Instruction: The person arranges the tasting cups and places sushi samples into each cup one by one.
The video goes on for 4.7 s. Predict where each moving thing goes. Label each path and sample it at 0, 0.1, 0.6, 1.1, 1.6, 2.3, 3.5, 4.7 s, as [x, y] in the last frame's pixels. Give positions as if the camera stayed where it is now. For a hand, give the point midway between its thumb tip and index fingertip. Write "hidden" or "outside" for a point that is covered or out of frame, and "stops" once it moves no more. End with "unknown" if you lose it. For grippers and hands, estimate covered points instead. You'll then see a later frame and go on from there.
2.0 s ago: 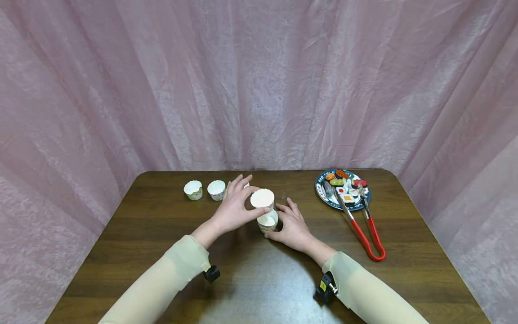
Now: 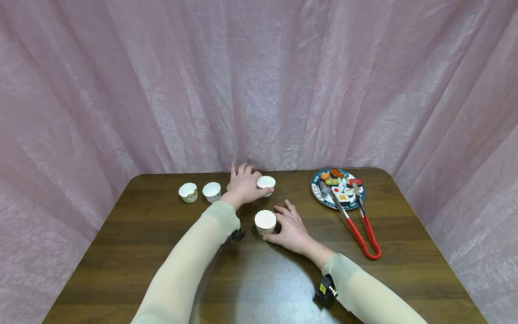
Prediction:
left hand: [265, 182] [265, 183] [266, 185] [265, 182] [260, 171] [256, 164] [252, 214] [264, 220]

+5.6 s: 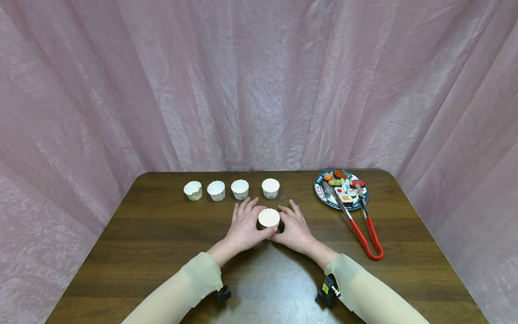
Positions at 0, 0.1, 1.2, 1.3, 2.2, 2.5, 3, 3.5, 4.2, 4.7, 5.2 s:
white paper tasting cup: [269, 220] [269, 220] [268, 215] [265, 212] [221, 200] [198, 209] [186, 212] stops
left hand: [269, 218] [269, 218] [267, 212] [265, 209] [221, 200] [200, 206] [187, 210] [187, 211] [184, 207] [186, 199] [202, 197]

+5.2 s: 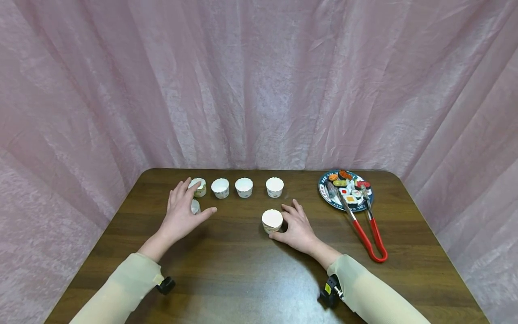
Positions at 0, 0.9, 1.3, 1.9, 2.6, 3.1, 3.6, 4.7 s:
left hand: [206, 195] [242, 203] [255, 208] [267, 213] stops

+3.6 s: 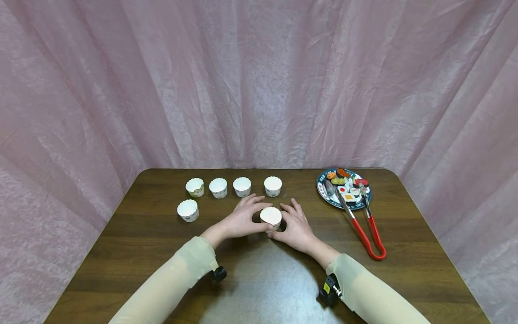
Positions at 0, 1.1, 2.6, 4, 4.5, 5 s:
pinkish paper tasting cup: [270, 218] [270, 216] [270, 217] [269, 213] [252, 197] [230, 194]
left hand: [269, 215] [268, 214] [268, 214] [267, 211] [250, 195] [229, 193]

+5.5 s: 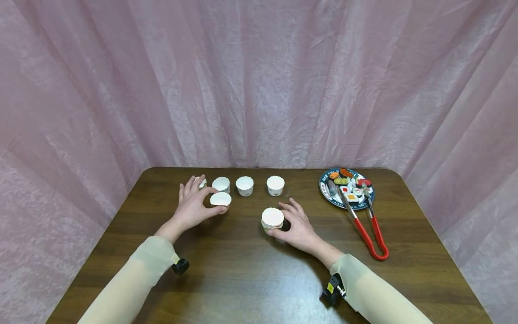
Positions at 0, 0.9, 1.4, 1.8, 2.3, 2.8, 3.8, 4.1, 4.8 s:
left hand: [219, 201] [217, 205] [216, 200] [226, 198] [256, 213] [270, 221] stops

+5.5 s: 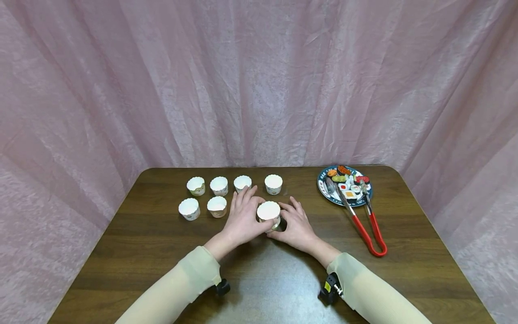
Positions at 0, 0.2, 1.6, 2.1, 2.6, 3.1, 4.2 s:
patterned paper tasting cup: [269, 214] [266, 208] [244, 206] stops
green-patterned paper tasting cup: hidden [273, 223] [273, 223] [273, 223] [273, 223] [273, 221] [280, 203]
left hand: [267, 211] [265, 206] [244, 204] [244, 206] [242, 201] [233, 197] [233, 227]
right hand: [268, 223] [268, 224] [271, 226] [271, 227] [271, 226] [272, 225] [279, 206]

